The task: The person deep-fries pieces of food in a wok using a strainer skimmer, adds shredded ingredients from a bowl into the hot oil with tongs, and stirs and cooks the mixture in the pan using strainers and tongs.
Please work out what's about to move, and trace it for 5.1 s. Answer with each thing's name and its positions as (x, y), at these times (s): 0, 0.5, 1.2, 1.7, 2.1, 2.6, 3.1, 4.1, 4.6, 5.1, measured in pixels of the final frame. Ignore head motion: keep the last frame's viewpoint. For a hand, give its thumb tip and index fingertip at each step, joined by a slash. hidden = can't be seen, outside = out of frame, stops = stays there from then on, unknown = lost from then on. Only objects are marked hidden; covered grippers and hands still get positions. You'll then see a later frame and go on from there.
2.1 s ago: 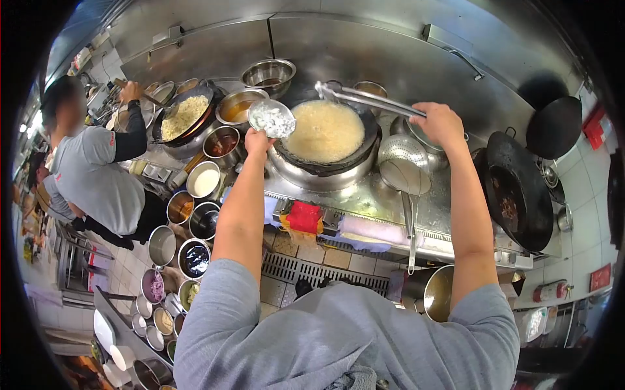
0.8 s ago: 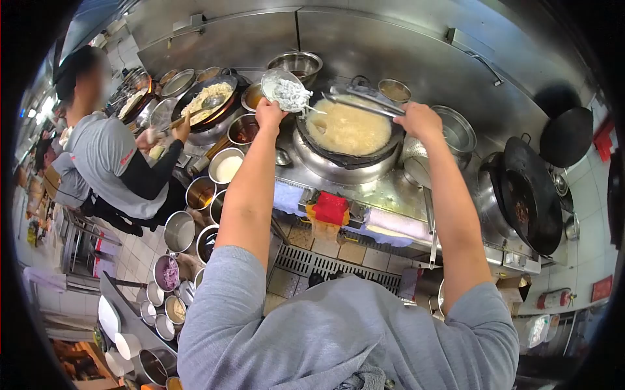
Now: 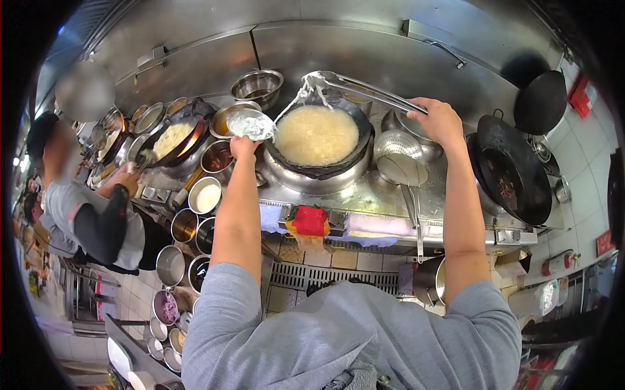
small steel bowl: (250, 125) (246, 118) (261, 121) (271, 136) (244, 151) (241, 147) (274, 129) (246, 206) outside hidden
long metal tongs: (371, 93) (392, 69) (349, 79) (323, 103) (316, 95) (309, 98) (322, 127) (365, 126) (231, 171) (338, 149)
battered shredded food strips: (253, 128) (248, 120) (265, 123) (271, 122) (275, 104) hidden hidden hidden hidden hidden
left hand: (248, 135)/(246, 131) (242, 130)/(241, 127) (251, 135)/(252, 130) (265, 147)/(265, 143) (241, 161)/(240, 157) (235, 161)/(236, 159) (263, 143)/(262, 146) (253, 232)/(250, 228) outside (324, 356)/(331, 355)
right hand: (412, 114)/(416, 102) (436, 99)/(439, 88) (397, 94)/(398, 82) (372, 109)/(371, 98) (355, 108)/(358, 97) (336, 109)/(343, 103) (360, 130)/(363, 123) (404, 155)/(399, 151) (312, 191)/(301, 191) (385, 169)/(381, 159)

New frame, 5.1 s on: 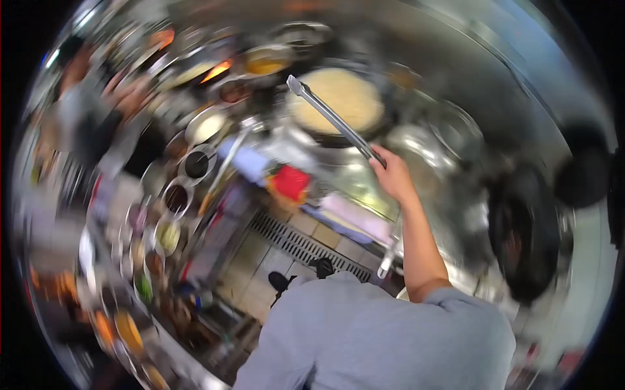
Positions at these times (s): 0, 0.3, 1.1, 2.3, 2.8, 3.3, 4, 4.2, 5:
long metal tongs: (334, 119) (474, 149) (434, 283) (364, 310) stops
fine mesh skimmer with wire handle: (408, 172) (408, 172) (408, 172) (420, 152) (302, 85) (384, 76) (330, 81) (346, 73) (478, 148)
left hand: (251, 319)/(257, 321) (240, 320)/(243, 322) (229, 265)/(231, 266) (229, 248)/(230, 249) (217, 259)/(219, 260) (230, 275)/(231, 273) (232, 285)/(234, 284) (240, 281)/(241, 281) (397, 222)/(396, 237)
right hand: (377, 161)/(379, 148) (482, 171)/(485, 170) (414, 310)/(427, 309) (412, 238)/(420, 223) (331, 178)/(331, 168) (382, 149)/(382, 145) (364, 134)/(365, 126) (393, 145)/(394, 130) (456, 250)/(468, 235)

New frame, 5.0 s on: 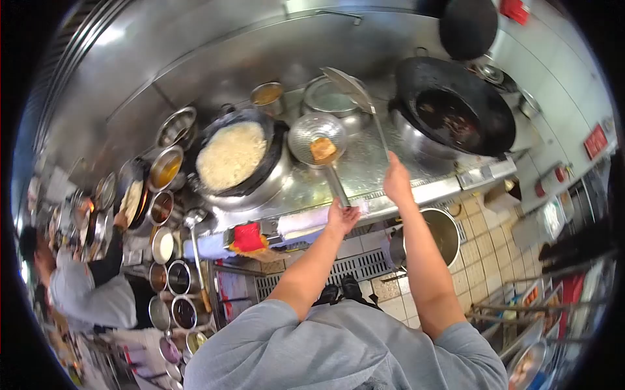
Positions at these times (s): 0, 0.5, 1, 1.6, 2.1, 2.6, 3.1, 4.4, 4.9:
fine mesh skimmer with wire handle: (349, 90) (348, 104) (361, 95) (406, 194) outside (540, 343) (293, 105) (364, 86) (296, 53)
perforated steel strainer ladle: (317, 139) (317, 152) (326, 95) (326, 124) (325, 142) (325, 142) (325, 142) (323, 142) (259, 110)
golden fried food slab: (323, 149) (314, 152) (314, 97) (412, 199) outside outside hidden hidden hidden
left hand: (338, 196)/(349, 206) (330, 184)/(327, 186) (324, 200)/(320, 196) (326, 200)/(327, 200) (350, 235)/(357, 246) (356, 264)/(356, 266) (284, 297)/(282, 298) (339, 196)/(347, 202) (263, 186)/(266, 189)
right hand: (392, 171)/(390, 153) (377, 198)/(383, 184) (348, 210)/(357, 194) (400, 310)/(405, 296) outside outside (391, 207)/(387, 190) (403, 147)/(402, 135) (352, 127)/(347, 115)

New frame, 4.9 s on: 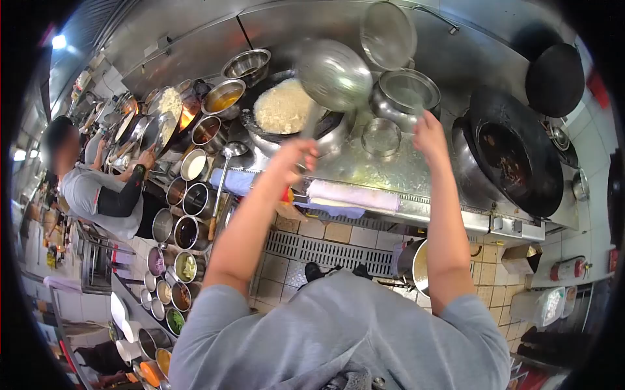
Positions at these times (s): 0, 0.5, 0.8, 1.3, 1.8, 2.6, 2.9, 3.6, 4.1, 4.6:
fine mesh skimmer with wire handle: (388, 36) (316, 85) (306, 102) (286, 88) (266, 70) (294, 104) (298, 78) (298, 65) (347, 34) (316, 48)
perforated steel strainer ladle: (334, 75) (249, 94) (256, 94) (250, 92) (256, 87) (264, 91) (261, 94) (258, 84) (246, 93) (275, 79)
battered shredded food strips: hidden hidden (295, 111) (284, 97) (273, 99) (287, 107) (296, 97) (287, 112) stops
left hand: (313, 143)/(315, 146) (259, 129)/(262, 131) (265, 130)/(267, 127) (248, 124)/(250, 124) (254, 122)/(256, 121) (269, 128)/(272, 129) (261, 130)/(263, 129) (250, 134)/(249, 134) (242, 146)/(240, 143) (262, 135)/(260, 133)
right hand: (416, 123)/(416, 111) (316, 132)/(316, 132) (296, 140)/(295, 137) (297, 121)/(297, 118) (290, 125)/(292, 111) (303, 139)/(302, 137) (318, 127)/(317, 119) (331, 125)/(329, 118) (367, 98)/(370, 91) (359, 101)/(358, 95)

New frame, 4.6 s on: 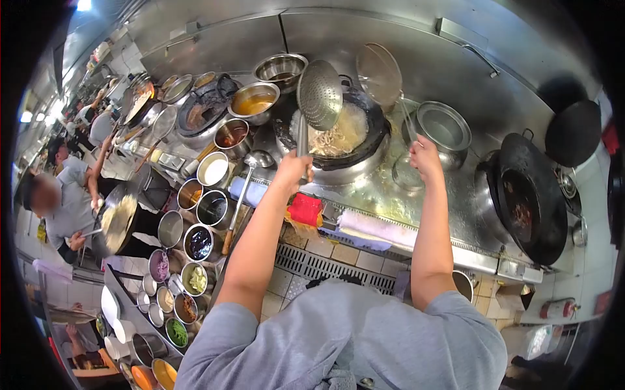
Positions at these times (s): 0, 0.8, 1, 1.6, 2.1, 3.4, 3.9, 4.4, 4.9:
fine mesh skimmer with wire handle: (379, 75) (340, 129) (348, 138) (336, 118) (356, 117) (338, 127) (345, 102) (347, 133) (351, 136)
perforated steel strainer ladle: (319, 95) (302, 96) (304, 104) (289, 90) (300, 103) (301, 79) (297, 88) (309, 103) (300, 98)
left hand: (310, 160)/(309, 158) (278, 149)/(275, 148) (277, 155)/(277, 153) (275, 141)/(273, 139) (288, 156)/(290, 158) (275, 128)/(274, 124) (281, 138)/(279, 133) (285, 152)/(285, 149) (277, 146)/(276, 144)
right hand: (414, 142)/(411, 135) (399, 174)/(393, 165) (436, 184)/(426, 166) (404, 163)/(399, 150) (415, 167)/(407, 151) (426, 172)/(412, 158) (403, 165)/(397, 149) (415, 183)/(405, 167) (412, 192)/(403, 176)

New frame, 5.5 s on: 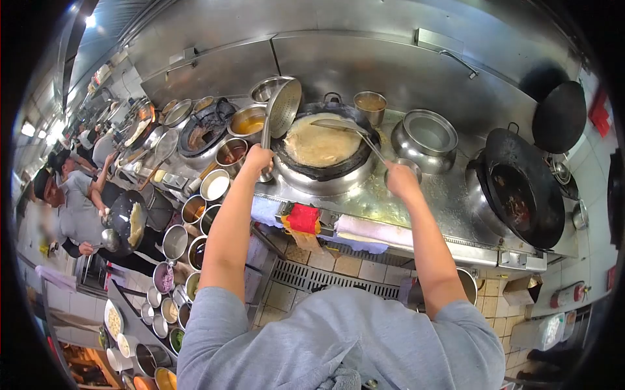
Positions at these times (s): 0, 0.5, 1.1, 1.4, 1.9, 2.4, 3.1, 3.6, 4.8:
fine mesh skimmer with wire handle: (338, 125) (389, 97) (397, 76) (349, 107) (340, 99) (326, 122) (319, 137) stops
perforated steel strainer ladle: (283, 108) (299, 101) (415, 160) (407, 163) (396, 170) stops
folded red and yellow cloth: (304, 218) (304, 218) (304, 218) (304, 218) (304, 218) (304, 218) (304, 218) (304, 218) (323, 285)
left hand: (272, 155)/(270, 152) (289, 153)/(284, 145) (407, 202)/(407, 204) (401, 209)/(403, 212) (354, 262)/(358, 263) (281, 339)/(284, 338) (290, 353)/(282, 353) (289, 354)/(278, 354) (291, 363)/(289, 360)
right hand: (396, 176)/(387, 163) (434, 182)/(436, 169) (430, 173)/(433, 156) (393, 172)/(392, 154) (379, 169)/(377, 156) (339, 168)/(341, 151) (370, 317)/(367, 315) (316, 247)/(315, 248) (322, 272)/(324, 278)

